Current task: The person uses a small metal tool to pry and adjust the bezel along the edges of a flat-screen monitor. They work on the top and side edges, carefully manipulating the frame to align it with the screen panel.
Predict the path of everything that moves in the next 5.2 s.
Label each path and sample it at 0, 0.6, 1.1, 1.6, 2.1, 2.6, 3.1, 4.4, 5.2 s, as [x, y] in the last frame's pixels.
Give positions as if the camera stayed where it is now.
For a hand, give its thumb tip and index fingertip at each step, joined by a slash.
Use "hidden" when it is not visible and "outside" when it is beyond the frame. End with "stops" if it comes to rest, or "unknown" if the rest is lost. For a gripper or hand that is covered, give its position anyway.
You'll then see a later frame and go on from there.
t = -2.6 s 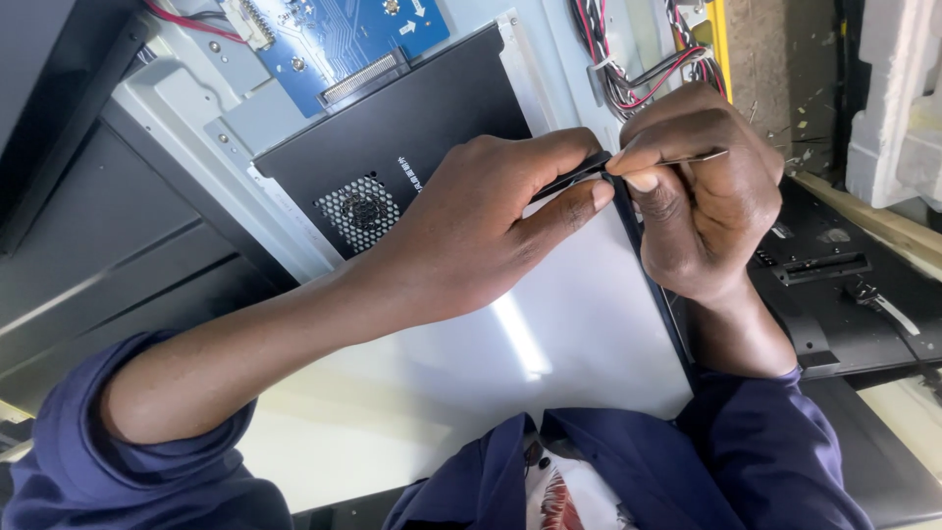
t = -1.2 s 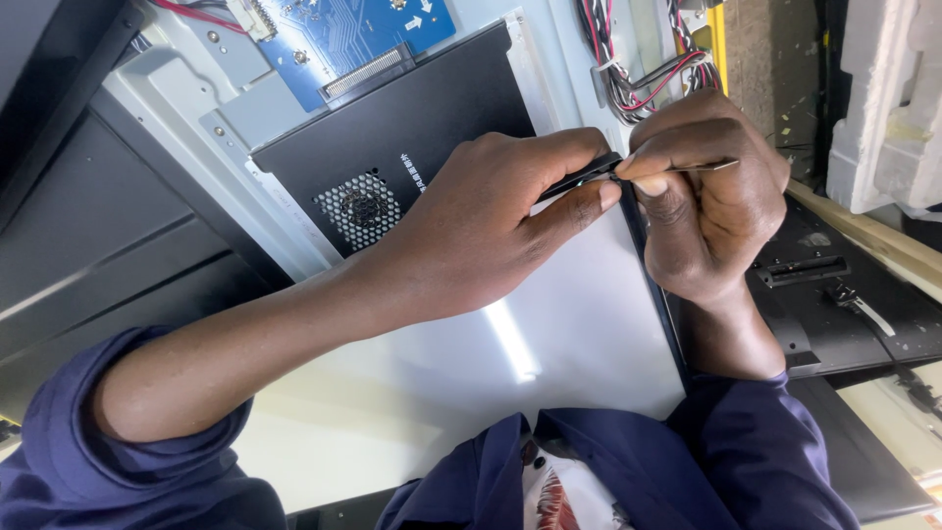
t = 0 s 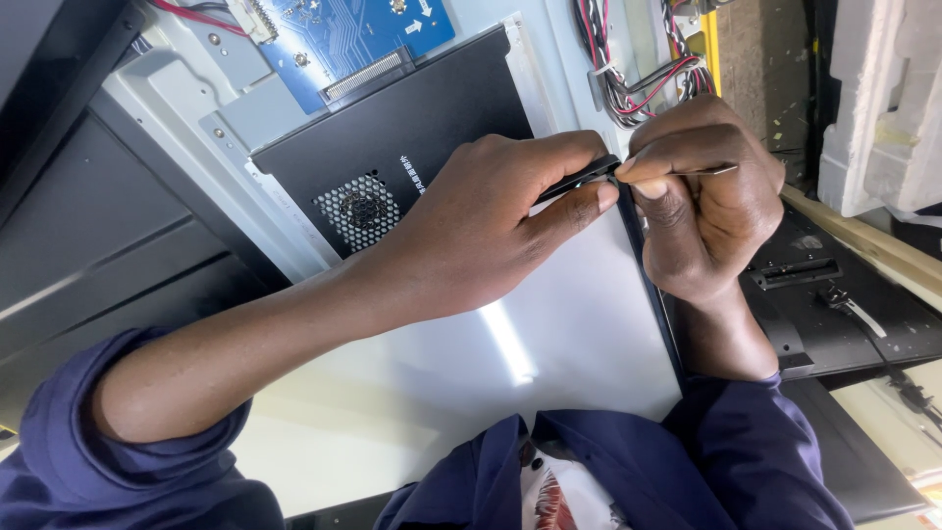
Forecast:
flat-screen panel with black bezel: [437, 364] [437, 365] [436, 366] [436, 366] [436, 365] [437, 367] [444, 370] [450, 385] [451, 380]
left hand: [617, 187]/[571, 210] [617, 188]/[574, 211] [611, 189]/[569, 211] [611, 191]/[569, 214] [611, 192]/[571, 212] [606, 193]/[575, 214] [621, 193]/[559, 214] [609, 203]/[570, 204] [640, 190]/[576, 199]
right hand: [652, 168]/[631, 168] [650, 171]/[627, 167] [648, 172]/[628, 163] [648, 171]/[629, 165] [648, 172]/[629, 167] [650, 181]/[625, 174] [657, 190]/[630, 186] [632, 181]/[642, 200] [632, 181]/[641, 201]

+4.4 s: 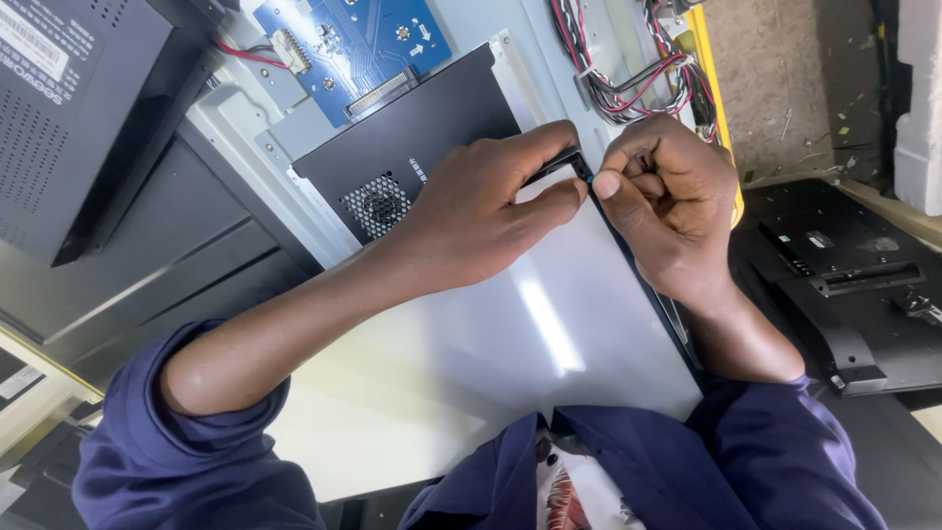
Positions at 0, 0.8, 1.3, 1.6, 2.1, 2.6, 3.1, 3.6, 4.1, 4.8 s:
left hand: [574, 187]/[540, 189] [600, 174]/[545, 185] [569, 194]/[533, 185] [572, 188]/[540, 187] [590, 175]/[541, 185] [580, 182]/[538, 186] [572, 186]/[542, 190] [582, 182]/[547, 189] [580, 181]/[541, 188] [543, 185]/[578, 183]
right hand: [599, 167]/[611, 185] [602, 168]/[612, 186] [601, 170]/[613, 186] [600, 170]/[613, 188] [602, 171]/[611, 186] [602, 171]/[611, 188] [602, 171]/[613, 186] [604, 170]/[613, 186] [603, 169]/[612, 186] [636, 169]/[619, 158]

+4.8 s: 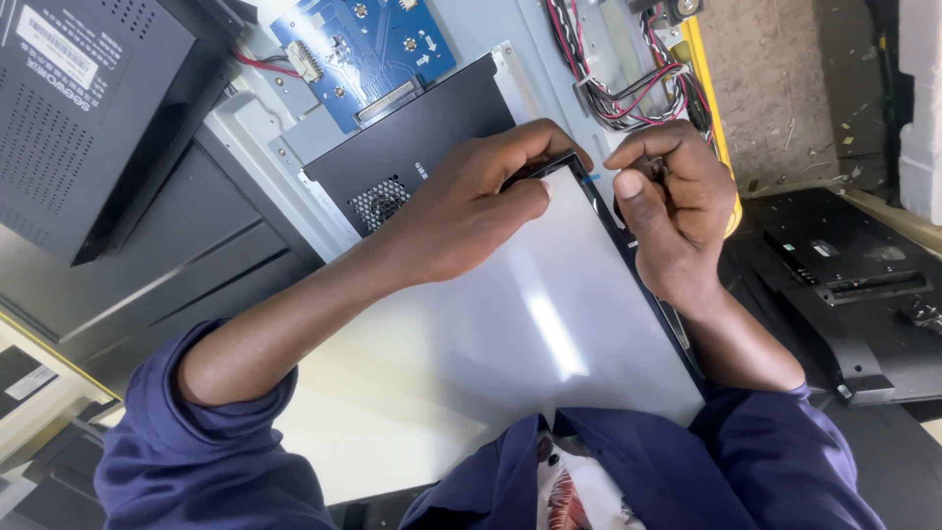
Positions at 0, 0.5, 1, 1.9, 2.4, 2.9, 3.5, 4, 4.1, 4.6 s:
flat-screen panel with black bezel: [440, 350] [432, 353] [427, 356] [414, 351] [411, 351] [413, 354] [410, 388] [403, 404] [404, 398] [387, 402]
small thin metal pry tool: [624, 221] hidden hidden hidden hidden hidden [642, 261] hidden hidden hidden
left hand: [540, 188]/[574, 186] [534, 168]/[521, 183] [539, 164]/[534, 176] [533, 172]/[517, 168] [537, 168]/[523, 168] [534, 170]/[524, 166] [506, 164]/[557, 169] [289, 448]/[298, 390] [232, 511]/[241, 470] outside
right hand: [630, 173]/[615, 163] [583, 206]/[596, 192] [585, 202]/[598, 189] [545, 206]/[533, 178] [550, 193]/[538, 174] [549, 199]/[538, 179] [605, 251]/[627, 225] [639, 288]/[636, 297] [639, 280]/[638, 290] [634, 280]/[657, 297]

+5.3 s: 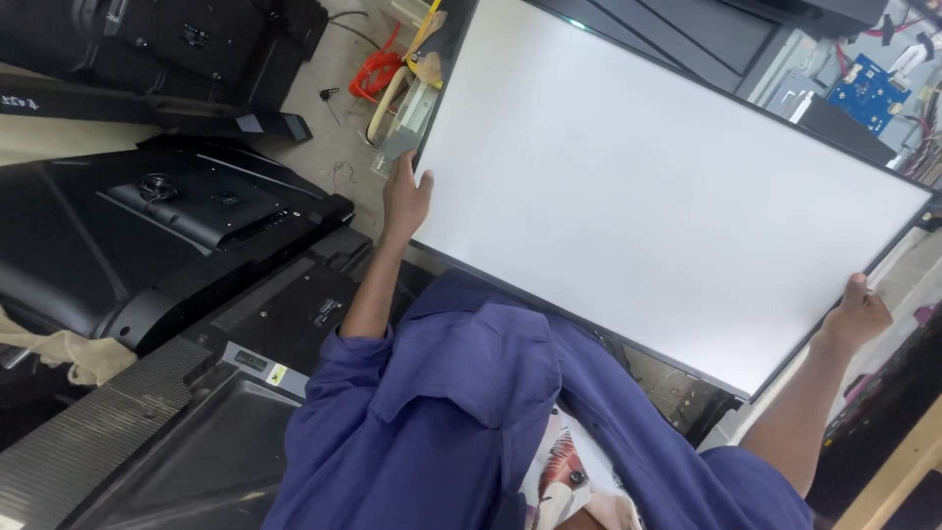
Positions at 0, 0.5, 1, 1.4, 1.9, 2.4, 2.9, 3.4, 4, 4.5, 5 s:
flat-screen panel with black bezel: [640, 199] [619, 206] [485, 125] [444, 103] stops
left hand: [428, 170]/[414, 150] [425, 183]/[414, 199] [430, 71]/[439, 92] [420, 62]/[446, 69] [428, 68]/[447, 62] stops
right hand: [862, 272]/[861, 316] [883, 259]/[888, 297] [737, 134]/[742, 138] [451, 50]/[459, 58] stops

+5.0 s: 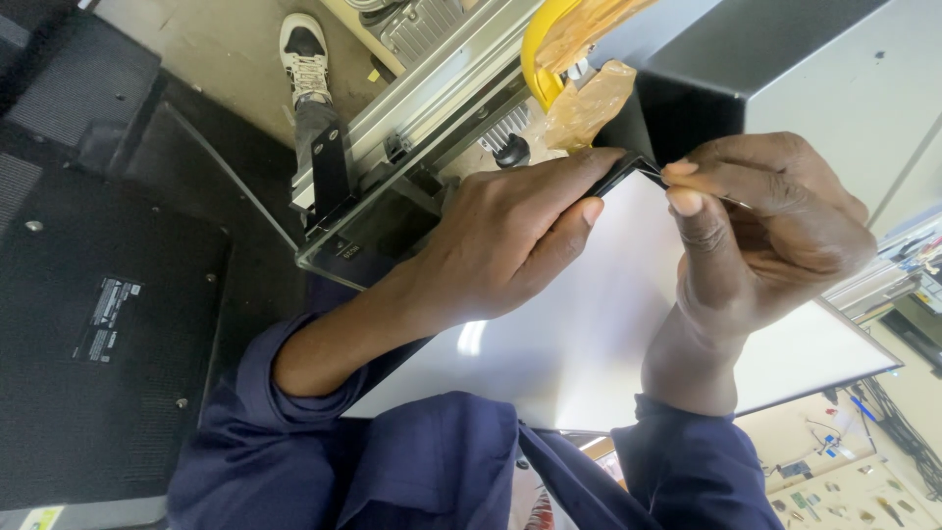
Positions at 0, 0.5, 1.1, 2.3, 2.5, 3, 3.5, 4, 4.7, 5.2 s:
flat-screen panel with black bezel: [603, 324] [603, 324] [602, 323] [603, 323] [604, 323] [605, 322] [613, 325] [618, 325] [648, 330] [632, 326]
left hand: [594, 202]/[629, 160] [593, 203]/[627, 158] [594, 203]/[628, 160] [592, 201]/[628, 158] [596, 202]/[629, 159] [597, 199]/[628, 162] [637, 181]/[598, 190] [630, 177]/[607, 183] [638, 171]/[591, 186] [642, 172]/[584, 191]
right hand: [681, 185]/[681, 170] [681, 190]/[678, 176] [683, 188]/[679, 170] [680, 189]/[676, 177] [683, 189]/[680, 173] [682, 190]/[677, 174] [679, 188]/[675, 173] [693, 185]/[690, 170] [708, 275]/[662, 254] [626, 207]/[620, 194]

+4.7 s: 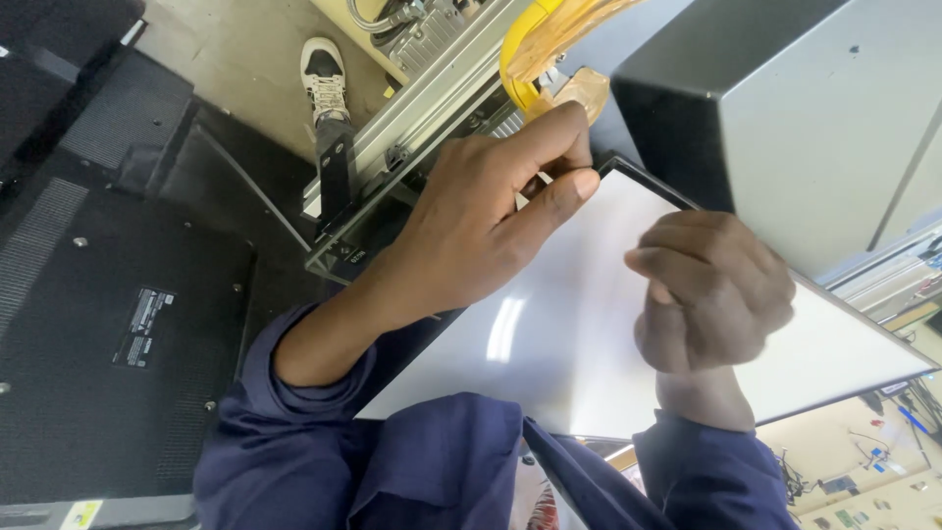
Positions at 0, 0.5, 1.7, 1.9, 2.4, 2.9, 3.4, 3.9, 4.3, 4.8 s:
right hand: [677, 272]/[639, 254] [607, 211]/[599, 198] [628, 204]/[598, 189] [629, 199]/[600, 190] [621, 200]/[600, 190] [625, 201]/[603, 191] [652, 211]/[594, 186] [620, 206]/[597, 194] [640, 216]/[595, 192] [600, 205]/[600, 204]

